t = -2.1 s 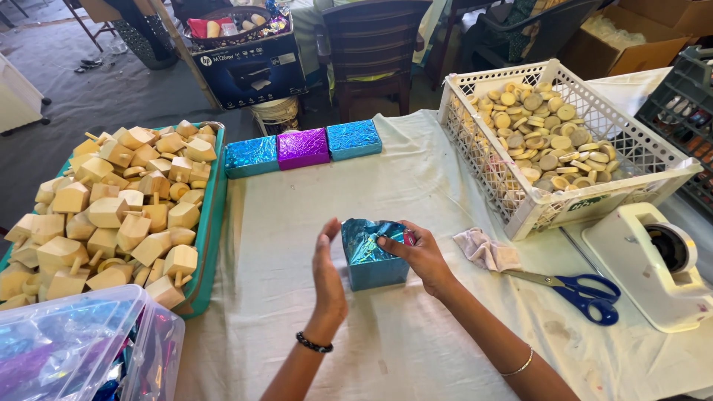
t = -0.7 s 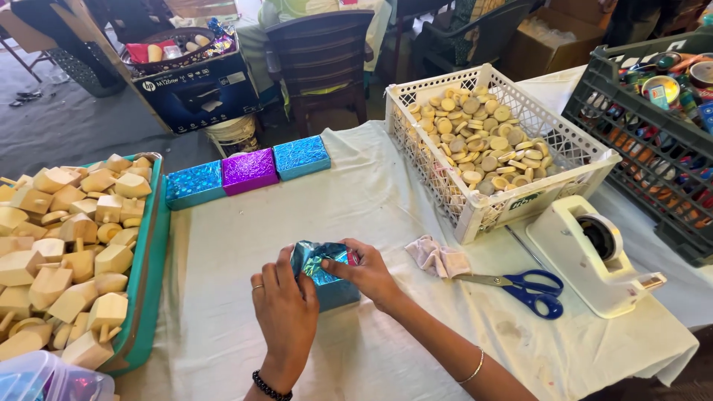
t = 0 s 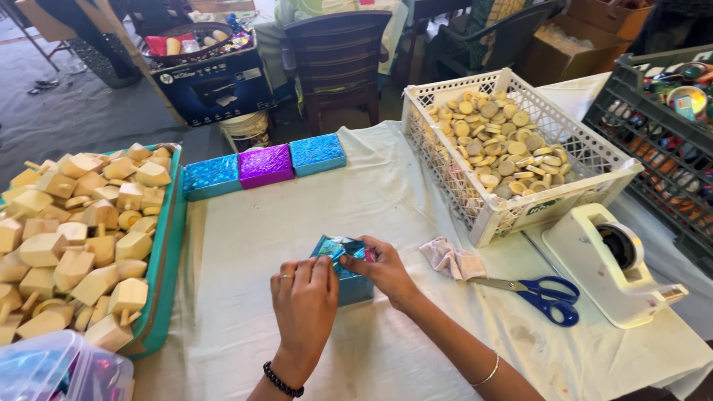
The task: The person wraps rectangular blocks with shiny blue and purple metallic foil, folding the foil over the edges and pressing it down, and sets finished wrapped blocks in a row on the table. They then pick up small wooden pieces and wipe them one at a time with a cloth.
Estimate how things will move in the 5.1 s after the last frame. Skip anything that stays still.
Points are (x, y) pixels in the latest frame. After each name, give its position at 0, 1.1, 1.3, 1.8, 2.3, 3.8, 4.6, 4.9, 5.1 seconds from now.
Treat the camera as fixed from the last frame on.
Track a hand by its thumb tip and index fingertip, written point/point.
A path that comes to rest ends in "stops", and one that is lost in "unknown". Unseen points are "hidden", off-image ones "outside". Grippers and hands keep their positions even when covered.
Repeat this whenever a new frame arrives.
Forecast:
blue foil-wrapped block: (344, 271) (341, 277) (343, 277) (348, 275) (344, 278) stops
left hand: (329, 267)/(323, 259) (318, 264)/(294, 255) (317, 267)/(303, 261) (326, 275)/(325, 270) (330, 267)/(316, 254) (329, 267)/(335, 255) stops
right hand: (343, 260)/(343, 251) (342, 258)/(342, 253) (344, 260)/(344, 252) (347, 246)/(341, 239) (350, 247)/(344, 245) (344, 256)/(324, 260) (390, 228)/(377, 223) (378, 253)/(366, 240) (374, 257)/(362, 245)

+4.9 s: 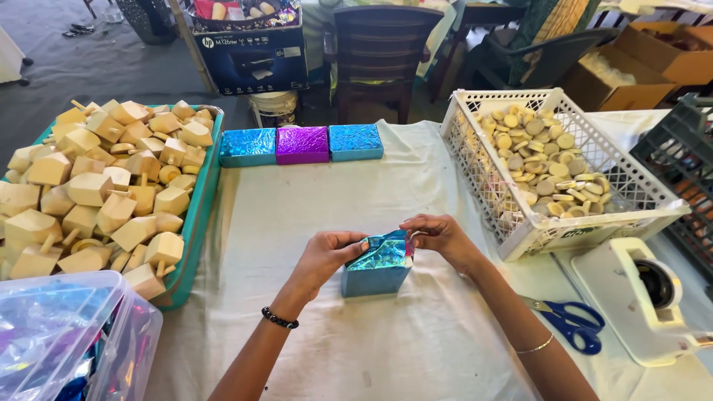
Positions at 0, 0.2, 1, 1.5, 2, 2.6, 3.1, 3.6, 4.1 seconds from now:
piece of clear tape: hidden hidden hidden hidden hidden hidden (696, 341) (709, 358) hidden
left hand: (365, 244)/(371, 241) (366, 245)/(371, 243) (372, 249)/(378, 238) (376, 273)/(380, 248) (371, 274)/(377, 261) (366, 271)/(376, 261) (369, 272)/(375, 262) stops
right hand: (411, 245)/(401, 230) (407, 248)/(398, 234) (404, 253)/(394, 242) (405, 255)/(393, 248) (618, 311)/(603, 291) (701, 345)/(700, 339) (712, 345)/outside outside (551, 338)/(563, 312)

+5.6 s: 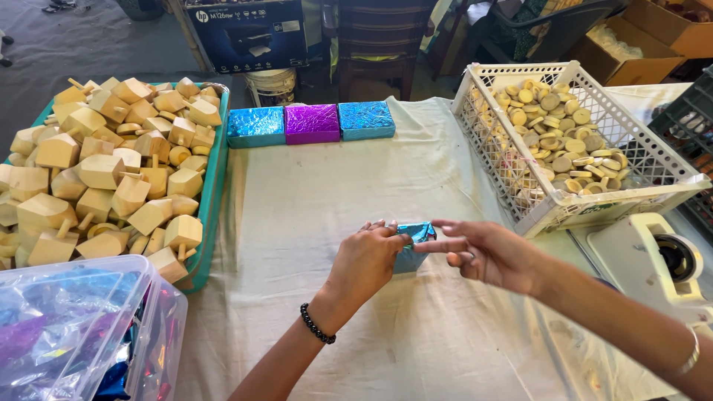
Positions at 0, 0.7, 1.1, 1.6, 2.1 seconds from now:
left hand: (395, 248)/(408, 242) (399, 244)/(406, 237) (408, 256)/(407, 242) (404, 246)/(401, 249) (403, 244)/(405, 245)
right hand: (449, 227)/(432, 228) (420, 254)/(423, 243) (421, 249)/(424, 243) (422, 248)/(418, 239) (422, 251)/(420, 246)

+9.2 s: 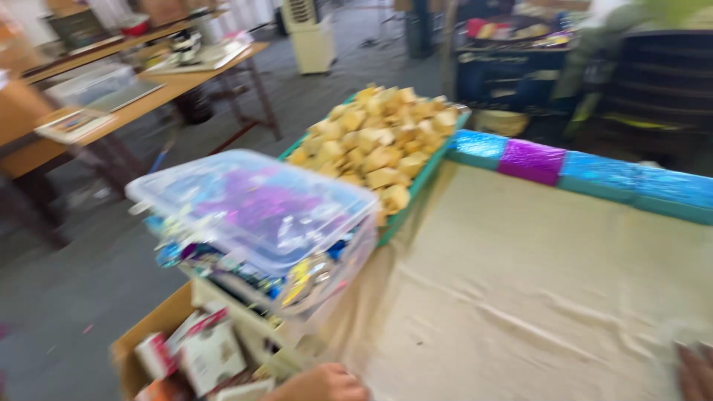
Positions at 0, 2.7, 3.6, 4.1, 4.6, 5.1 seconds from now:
left hand: outside/(354, 399) (637, 281)/(631, 274) outside outside outside (605, 310)/(628, 303)
right hand: (686, 366)/(677, 343) (654, 373)/(661, 350) (604, 399)/(611, 384) (628, 394)/(628, 386) (645, 369)/(656, 349) (676, 365)/(682, 344)

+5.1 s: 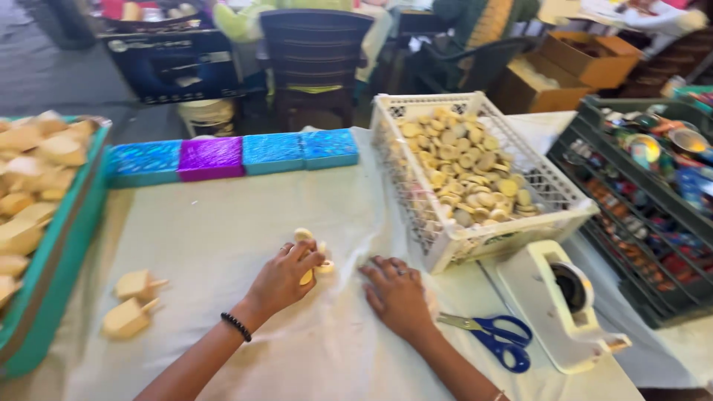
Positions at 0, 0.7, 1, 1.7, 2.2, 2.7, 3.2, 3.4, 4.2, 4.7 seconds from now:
small wooden disc: hidden (106, 204) (106, 204) (139, 218) (210, 256) stops
small wooden disc: hidden (250, 269) (250, 269) (250, 269) (250, 269) (258, 230) (260, 228) (270, 236) stops
small wooden disc: hidden (248, 320) (248, 320) (248, 320) (248, 320) (248, 323) (238, 319) (231, 316) (242, 272) (320, 226)
left hand: (311, 280)/(321, 264) (233, 371)/(233, 333) outside/(265, 366) (248, 395)/(261, 370) (234, 378)/(239, 341) (227, 347)/(240, 318) (227, 337)/(231, 309) (225, 331)/(221, 303) (213, 328)/(184, 287) (244, 360)/(256, 327)
right hand: (367, 289)/(364, 270) (380, 280)/(379, 261) (251, 263)/(245, 252) (159, 220)/(166, 216) (258, 257)/(247, 244) (261, 232)/(266, 222) (265, 235)/(264, 225) (280, 241)/(273, 236) (253, 281)/(248, 280) (315, 228)/(306, 221)

